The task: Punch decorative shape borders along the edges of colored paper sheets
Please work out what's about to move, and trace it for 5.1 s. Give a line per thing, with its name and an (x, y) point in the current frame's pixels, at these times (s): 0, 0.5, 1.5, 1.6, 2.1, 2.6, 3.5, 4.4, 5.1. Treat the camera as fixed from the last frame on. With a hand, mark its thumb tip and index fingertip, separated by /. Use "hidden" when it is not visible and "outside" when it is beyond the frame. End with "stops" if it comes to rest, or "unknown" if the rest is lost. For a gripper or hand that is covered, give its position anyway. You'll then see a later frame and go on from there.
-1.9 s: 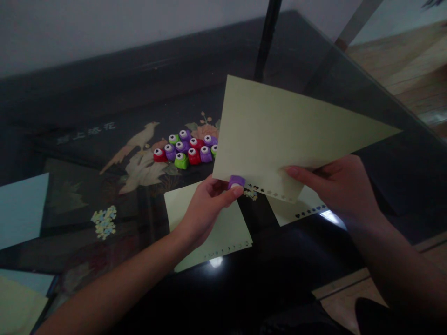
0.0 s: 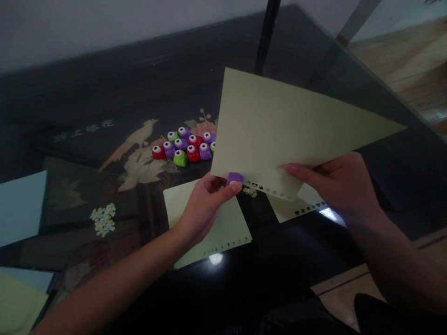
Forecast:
light green punched paper sheet: (285, 131) (292, 126) (291, 130) (290, 129) (291, 128) (291, 128) (290, 128) (289, 131) (288, 171)
left hand: (244, 184)/(235, 179) (245, 185)/(234, 181) (245, 185)/(235, 183) (244, 185)/(235, 183) (244, 184)/(235, 183) (243, 183)/(236, 183) (243, 184)/(235, 183) (243, 185)/(235, 183) (247, 194)/(240, 186)
right hand: (283, 168)/(283, 170) (287, 168)/(285, 171) (286, 169)/(287, 169) (287, 169)/(288, 170) (287, 169)/(287, 171) (286, 170)/(287, 172) (286, 170)/(286, 170) (286, 169)/(286, 171) (292, 180)/(291, 177)

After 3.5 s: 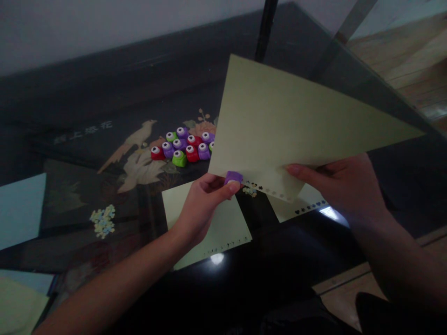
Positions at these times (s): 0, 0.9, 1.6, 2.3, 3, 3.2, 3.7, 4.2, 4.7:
purple craft punch: (234, 179) (234, 181) (237, 187) (247, 178) (246, 201) (245, 203) (244, 202) (237, 180) (236, 168)
light green punched paper sheet: (289, 127) (288, 130) (287, 170) (301, 129) (293, 130) (300, 123) (302, 121) (319, 102) (366, 83)
left hand: (242, 183)/(234, 183) (243, 185)/(234, 183) (247, 194)/(239, 185) (257, 184)/(251, 178) (249, 214)/(253, 188) (245, 214)/(253, 184) (243, 208)/(254, 186) (239, 183)/(246, 173) (242, 174)/(245, 162)
right hand: (285, 169)/(285, 169) (286, 168)/(286, 170) (292, 179)/(290, 177) (302, 165)/(296, 156) (297, 161)/(292, 153) (302, 157)/(297, 149) (303, 156)/(300, 148) (312, 142)/(313, 134) (355, 120)/(352, 114)

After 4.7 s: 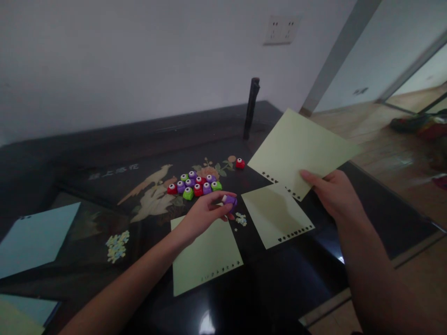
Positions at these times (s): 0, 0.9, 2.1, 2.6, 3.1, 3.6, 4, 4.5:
purple craft punch: (230, 201) (242, 169) stops
light green punched paper sheet: (299, 154) (282, 200) (279, 210) stops
left hand: (234, 205)/(237, 197) (242, 172)/(245, 165) (245, 192)/(246, 190) stops
right hand: (299, 172)/(299, 168) (294, 197)/(291, 191) (289, 207)/(288, 192) (289, 206)/(288, 192) (288, 207)/(287, 192) (289, 207)/(287, 187) stops

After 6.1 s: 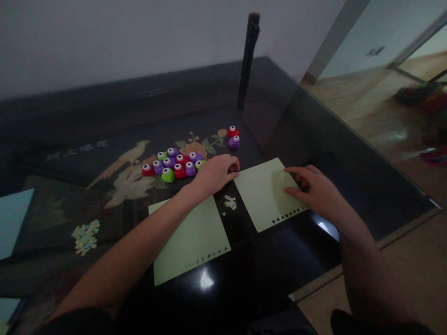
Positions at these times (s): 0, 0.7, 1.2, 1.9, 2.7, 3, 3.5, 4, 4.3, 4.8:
light green punched paper sheet: (189, 234) (189, 234) (189, 234) (189, 234) (178, 228) (174, 217) (169, 204) (175, 217) (179, 218) (177, 225)
left hand: (236, 173)/(236, 172) (221, 172)/(224, 170) (158, 218)/(160, 200) (168, 226)/(164, 203) (150, 218)/(152, 201) (157, 230)/(167, 234) (155, 228)/(155, 242) (166, 240)/(165, 251) (161, 243)/(168, 248) (168, 247)/(177, 238)
right hand: (286, 188)/(283, 173) (288, 178)/(285, 176) (217, 192)/(212, 187) (211, 207)/(204, 186) (203, 189)/(208, 191) (200, 182)/(207, 184) (198, 203)/(198, 202) (200, 205)/(204, 206) (200, 203)/(205, 204) (198, 198)/(210, 203)

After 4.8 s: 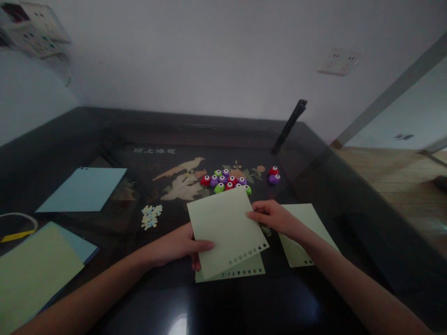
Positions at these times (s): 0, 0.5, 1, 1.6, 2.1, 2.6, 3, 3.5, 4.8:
light green punched paper sheet: (225, 231) (220, 216) (214, 200) (208, 193) (240, 187) (240, 193) (240, 196) (238, 195) (237, 201)
red craft punch: (230, 186) hidden hidden hidden (286, 213) (278, 218) (279, 218) (278, 218) (275, 219)
left hand: (217, 246)/(217, 244) (217, 239)/(214, 236) (213, 229)/(207, 233) (209, 222)/(204, 230) (250, 216)/(247, 215) (252, 219)/(250, 233) (252, 226)/(249, 245) (251, 225)/(248, 244) (255, 229)/(251, 247)
right hand: (246, 214)/(252, 222) (243, 177)/(244, 180) (235, 181)/(232, 180) (238, 184)/(233, 181) (278, 224)/(276, 208) (277, 231)/(271, 214) (278, 223)/(272, 216) (276, 226)/(272, 217) (270, 227)/(268, 219)

